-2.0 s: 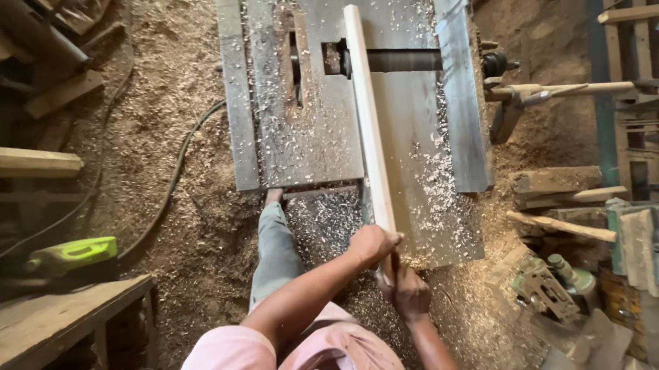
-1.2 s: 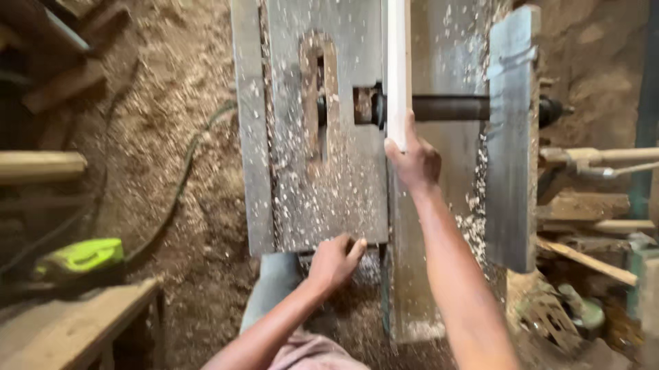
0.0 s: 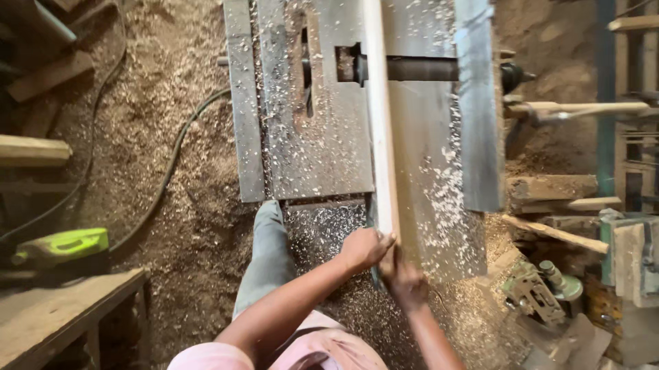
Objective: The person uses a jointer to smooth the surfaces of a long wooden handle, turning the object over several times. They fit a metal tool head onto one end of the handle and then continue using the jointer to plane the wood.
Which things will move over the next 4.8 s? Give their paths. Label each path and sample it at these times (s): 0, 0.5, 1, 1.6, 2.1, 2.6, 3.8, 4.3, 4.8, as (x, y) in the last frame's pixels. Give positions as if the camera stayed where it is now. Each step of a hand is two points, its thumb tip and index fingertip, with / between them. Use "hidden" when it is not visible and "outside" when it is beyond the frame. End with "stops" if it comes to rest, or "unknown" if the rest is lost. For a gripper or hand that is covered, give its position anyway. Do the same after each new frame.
long pale wooden handle: (380, 120) (380, 10) (383, 156) (381, 98) (384, 34) (378, 156) (387, 85) (382, 150) (379, 22)
left hand: (393, 237)/(376, 254) (352, 195)/(345, 207) (400, 246)/(385, 237) (385, 211)/(368, 223) (367, 162)/(354, 181) (400, 249)/(381, 263) (386, 188)/(367, 208) (405, 247)/(384, 261) (350, 197)/(337, 215)
right hand: (385, 260)/(393, 246) (381, 108)/(402, 84) (381, 288)/(399, 265) (377, 223)/(394, 200) (387, 139)/(413, 113) (383, 296)/(400, 279) (384, 212)/(408, 208) (386, 289)/(403, 274) (377, 134)/(396, 117)

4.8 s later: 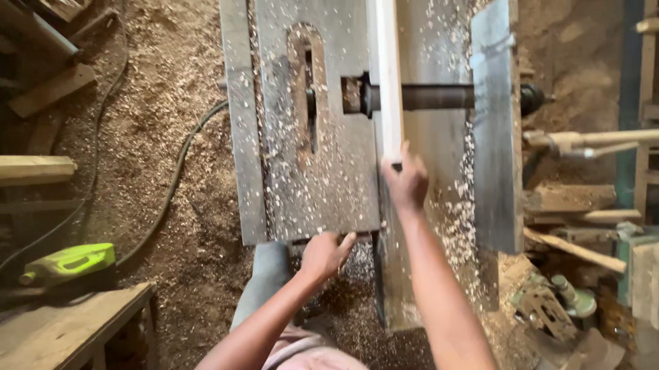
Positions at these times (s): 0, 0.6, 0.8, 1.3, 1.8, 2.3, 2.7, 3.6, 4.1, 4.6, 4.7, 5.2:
long pale wooden handle: (388, 49) (394, 177) (391, 184) (399, 97) (417, 35) (402, 179) (391, 137) (393, 167) (391, 114) (403, 68) (400, 109) (387, 172)
left hand: (356, 234)/(342, 250) (417, 280)/(389, 287) (409, 288)/(389, 301) (363, 252)/(345, 271) (356, 254)/(338, 268) (415, 282)/(391, 286) (404, 254)/(382, 268) (417, 279)/(393, 291) (379, 251)/(361, 272) (376, 231)/(360, 247) (402, 238)/(376, 254) (406, 286)/(383, 292)
right hand: (386, 165)/(406, 147) (393, 315)/(414, 313) (393, 335)/(414, 321) (391, 216)/(405, 199) (407, 133)/(422, 115) (393, 317)/(409, 307) (387, 279)/(407, 261) (401, 305)/(414, 292) (390, 249)/(400, 234) (406, 195)/(419, 190) (404, 246)/(422, 245) (389, 319)/(408, 309)

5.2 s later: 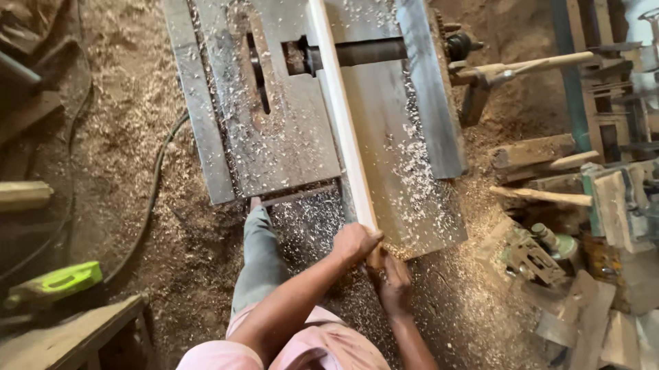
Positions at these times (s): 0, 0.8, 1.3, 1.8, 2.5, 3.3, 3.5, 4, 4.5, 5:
long pale wooden handle: (345, 128) (338, 58) (350, 137) outside (357, 142) outside (350, 80) (352, 136) outside (359, 142)
left hand: (380, 232)/(361, 245) (344, 185)/(335, 203) (383, 230)/(364, 247) (325, 191)/(314, 215) (385, 229)/(372, 244) (327, 178)/(318, 194) (359, 174)/(351, 194) (382, 225)/(363, 241) (326, 186)/(317, 203) (385, 202)/(365, 204)
right hand: (368, 264)/(384, 252) (358, 177)/(382, 158) (375, 266)/(388, 255) (340, 117)/(352, 100) (383, 258)/(395, 249) (344, 104)/(368, 80) (375, 214)/(383, 211) (378, 272)/(386, 251) (342, 95)/(355, 71) (382, 278)/(381, 266)

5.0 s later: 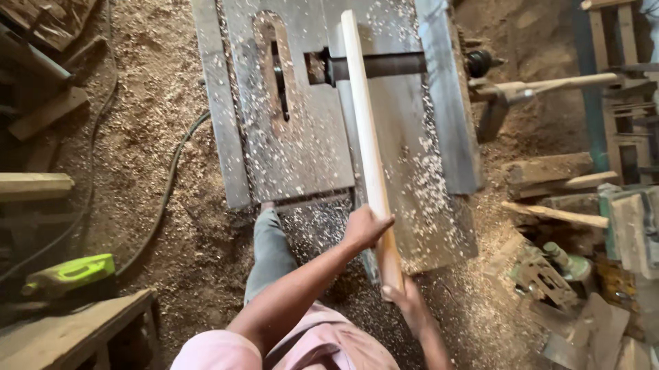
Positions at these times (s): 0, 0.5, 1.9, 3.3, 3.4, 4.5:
long pale wooden handle: (370, 153) (369, 162) (365, 142) (359, 136) (359, 121) (360, 152)
left hand: (393, 212)/(372, 213) (390, 238)/(378, 254) (393, 241)/(377, 259) (390, 228)/(373, 246) (388, 220)/(372, 236) (389, 246)/(371, 256)
right hand: (387, 287)/(386, 276) (387, 295)/(399, 272) (383, 276)/(381, 258) (383, 274)/(395, 253) (380, 253)/(388, 234) (382, 292)/(394, 269)

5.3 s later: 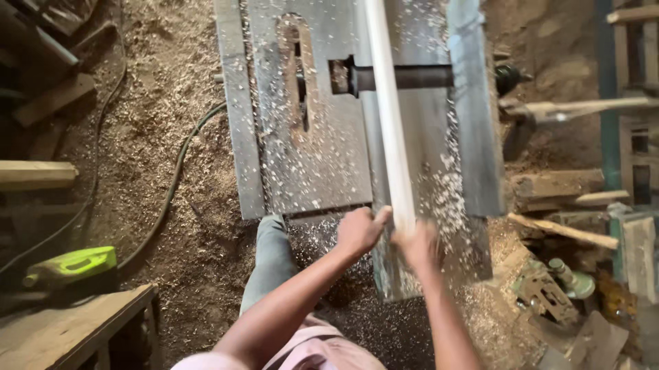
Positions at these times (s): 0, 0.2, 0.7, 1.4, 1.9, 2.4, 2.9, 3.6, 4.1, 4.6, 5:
long pale wooden handle: (387, 95) (387, 157) (383, 130) (387, 110) (384, 164) (369, 9) (385, 157) (373, 12) (385, 162) (374, 107) (380, 31)
left hand: (387, 209)/(378, 232) (417, 252)/(389, 260) (394, 238)/(375, 254) (386, 211)/(371, 229) (404, 260)/(386, 271) (353, 202)/(337, 218) (417, 258)/(391, 263) (355, 206)/(337, 223) (419, 254)/(391, 256) (379, 229)/(362, 252) (359, 204)/(344, 225)
right hand: (395, 232)/(409, 226) (399, 288)/(415, 279) (390, 267)/(393, 254) (393, 241)/(398, 242) (392, 294)/(398, 280) (376, 126)/(391, 99) (396, 290)/(418, 275) (376, 128)/(394, 103) (392, 292)/(417, 281) (381, 239)/(396, 216) (378, 153)/(402, 126)

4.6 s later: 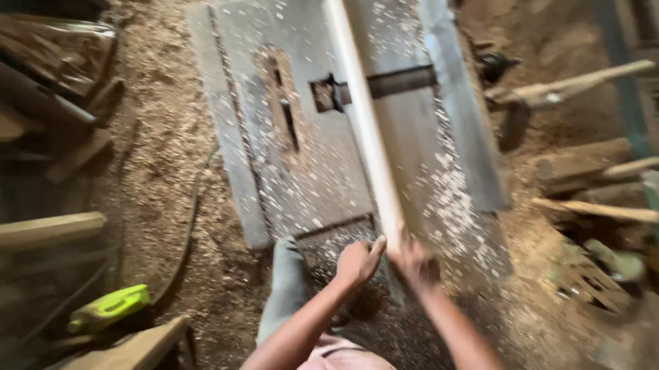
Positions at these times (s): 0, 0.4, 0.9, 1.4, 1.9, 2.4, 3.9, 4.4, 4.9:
long pale wooden handle: (366, 120) (356, 49) (381, 184) (360, 58) (382, 149) (379, 138) outside outside outside
left hand: (386, 240)/(374, 265) (362, 218)/(351, 240) (423, 269)/(402, 280) (368, 226)/(356, 247) (417, 237)/(395, 257) (411, 252)/(395, 265) outside outside outside
right hand: (393, 249)/(404, 224) (375, 164)/(394, 135) (416, 311)/(430, 294) (374, 173)/(387, 137) (406, 277)/(428, 260) (411, 275)/(413, 258) outside outside outside

